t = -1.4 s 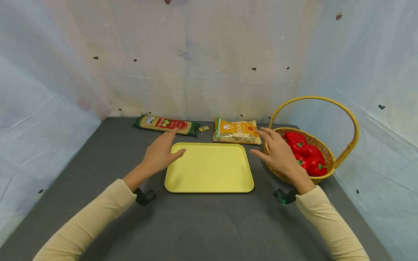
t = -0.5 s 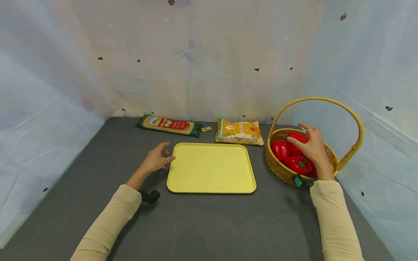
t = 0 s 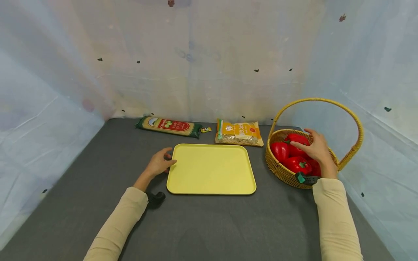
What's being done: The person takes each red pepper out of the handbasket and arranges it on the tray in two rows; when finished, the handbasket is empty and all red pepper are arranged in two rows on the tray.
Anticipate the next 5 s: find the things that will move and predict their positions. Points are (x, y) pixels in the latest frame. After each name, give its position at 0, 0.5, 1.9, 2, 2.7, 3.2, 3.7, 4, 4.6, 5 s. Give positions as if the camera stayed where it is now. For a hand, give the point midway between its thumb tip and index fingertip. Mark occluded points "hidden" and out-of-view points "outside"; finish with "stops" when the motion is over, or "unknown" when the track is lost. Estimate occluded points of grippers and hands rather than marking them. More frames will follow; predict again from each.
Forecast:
red bell pepper: (298, 144) (298, 143) (299, 142) (299, 139) (251, 127) (220, 130) (199, 137) (193, 141) (188, 145) (187, 144)
right hand: (297, 135) (297, 140) (297, 137) (297, 133) (253, 125) (220, 130) (202, 137) (195, 140) (191, 142) (190, 141)

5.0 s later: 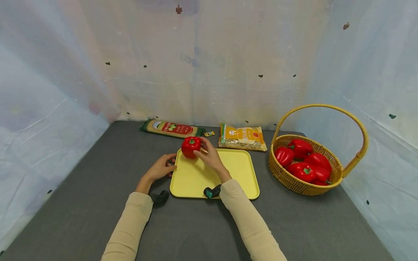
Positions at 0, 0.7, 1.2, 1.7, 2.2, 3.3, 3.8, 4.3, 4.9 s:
right hand: (194, 144) (193, 144) (196, 144) (205, 139) (232, 133) (295, 126) (297, 129) (296, 138) (296, 143)

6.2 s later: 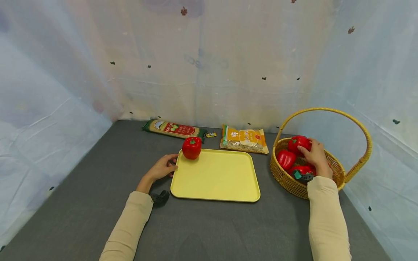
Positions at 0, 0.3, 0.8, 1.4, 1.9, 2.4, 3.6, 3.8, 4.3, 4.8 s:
red bell pepper: (299, 146) (299, 139) (291, 136) (261, 134) (233, 138) (221, 146) (218, 148) stops
right hand: (303, 142) (306, 137) (298, 135) (266, 135) (237, 139) (224, 145) (221, 146) (221, 145) (222, 144) (234, 140)

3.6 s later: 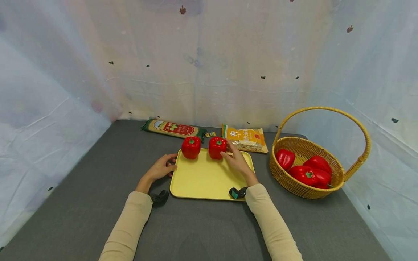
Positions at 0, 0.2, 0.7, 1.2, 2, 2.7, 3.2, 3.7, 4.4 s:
red bell pepper: (317, 164) (317, 164) (317, 164) (317, 164) (317, 164) (317, 164) (317, 164) (316, 163) (316, 155)
right hand: (221, 145) (221, 145) (222, 144) (233, 139) (288, 132) (315, 136) (318, 147) (314, 155) (318, 150)

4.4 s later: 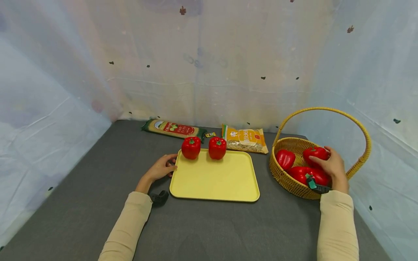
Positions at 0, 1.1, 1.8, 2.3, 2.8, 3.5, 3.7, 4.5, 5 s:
red bell pepper: (315, 156) (279, 139) (250, 143) (244, 148) stops
right hand: (318, 151) (280, 138) (252, 143) (246, 147) (244, 149) (244, 148) (244, 148) (250, 142) (275, 135)

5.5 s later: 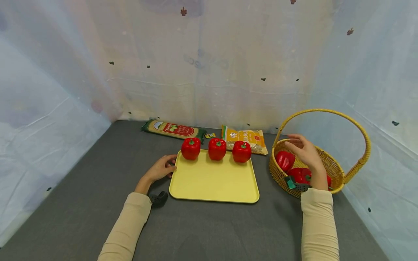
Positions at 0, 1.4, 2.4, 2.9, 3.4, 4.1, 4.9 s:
red bell pepper: (285, 160) (285, 161) (292, 149) (288, 145) (258, 142) (213, 151) (194, 162)
right hand: (286, 139) (288, 155) (298, 143) (293, 140) (259, 139) (210, 148) (192, 159)

